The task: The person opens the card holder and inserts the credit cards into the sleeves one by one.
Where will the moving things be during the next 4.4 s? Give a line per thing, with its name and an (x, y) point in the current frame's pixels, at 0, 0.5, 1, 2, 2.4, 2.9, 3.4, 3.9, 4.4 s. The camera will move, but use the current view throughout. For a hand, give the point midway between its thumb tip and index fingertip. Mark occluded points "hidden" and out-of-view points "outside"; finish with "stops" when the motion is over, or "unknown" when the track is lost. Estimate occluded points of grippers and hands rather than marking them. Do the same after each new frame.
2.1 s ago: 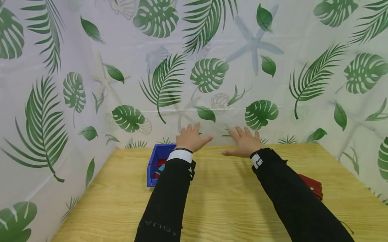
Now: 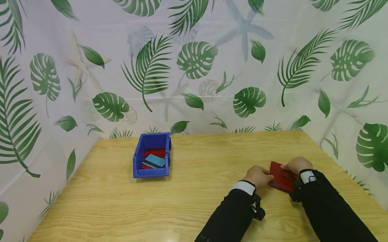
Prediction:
red leather card holder: (283, 177) (263, 178) (247, 178) (204, 176) stops
left hand: (270, 171) (253, 174) (238, 173) (201, 169) (199, 166) (205, 173) stops
right hand: (284, 166) (265, 166) (249, 165) (210, 163) (209, 160) (206, 165) (209, 170) stops

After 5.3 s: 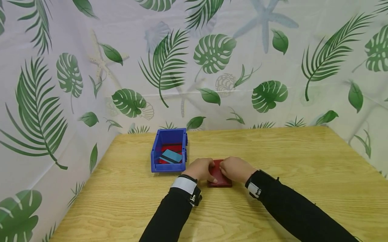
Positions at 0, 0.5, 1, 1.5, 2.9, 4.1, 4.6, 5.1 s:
red leather card holder: (219, 173) (220, 173) (219, 172) (219, 172) (220, 173) (208, 173) stops
left hand: (220, 169) (220, 169) (220, 168) (221, 168) (225, 158) (203, 168) (220, 164) (226, 165)
right hand: (226, 166) (237, 165) (244, 164) (241, 168) stops

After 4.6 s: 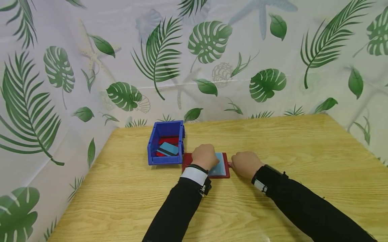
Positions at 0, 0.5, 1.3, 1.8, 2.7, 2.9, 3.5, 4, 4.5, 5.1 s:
left hand: (218, 157) (224, 157) (219, 152) (207, 150) (198, 158) (200, 159) (221, 155) (225, 158) (225, 156) (220, 150)

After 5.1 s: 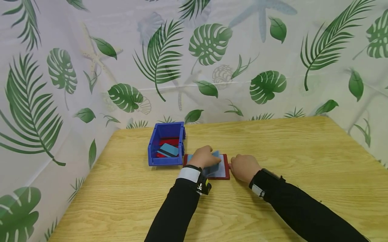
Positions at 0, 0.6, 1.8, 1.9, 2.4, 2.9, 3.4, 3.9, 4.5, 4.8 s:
left hand: (221, 152) (203, 148) (202, 157) (205, 157) (201, 165) (205, 157) (184, 136) (180, 143) stops

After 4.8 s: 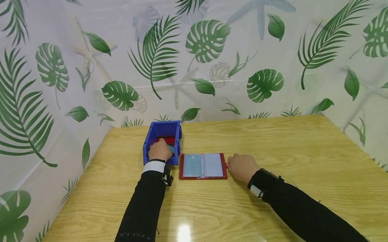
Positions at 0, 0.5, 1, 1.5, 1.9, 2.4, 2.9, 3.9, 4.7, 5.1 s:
teal credit card with black stripe: (170, 149) (170, 149) (171, 149) (172, 150) (171, 150) (172, 149) (170, 149) (197, 156) (197, 163) (198, 162)
left hand: (176, 144) (176, 142) (175, 140) (173, 142) (173, 143) (175, 140) (175, 140) (201, 143) (199, 150) (200, 149)
right hand: (235, 162) (235, 162) (235, 162) (234, 162) (235, 162) (235, 163) (235, 162) (220, 159) (218, 162) unknown

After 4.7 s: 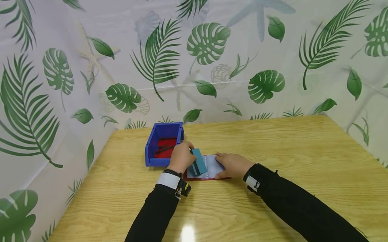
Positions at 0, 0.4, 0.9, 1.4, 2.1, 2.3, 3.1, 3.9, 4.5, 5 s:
teal credit card with black stripe: (198, 163) (199, 162) (201, 164) (205, 166) (210, 166) (210, 166) (211, 166) (214, 169) (218, 167) (217, 166)
left hand: (201, 150) (202, 150) (203, 153) (207, 156) (213, 156) (213, 153) (212, 150) (218, 152) (223, 153) (218, 150)

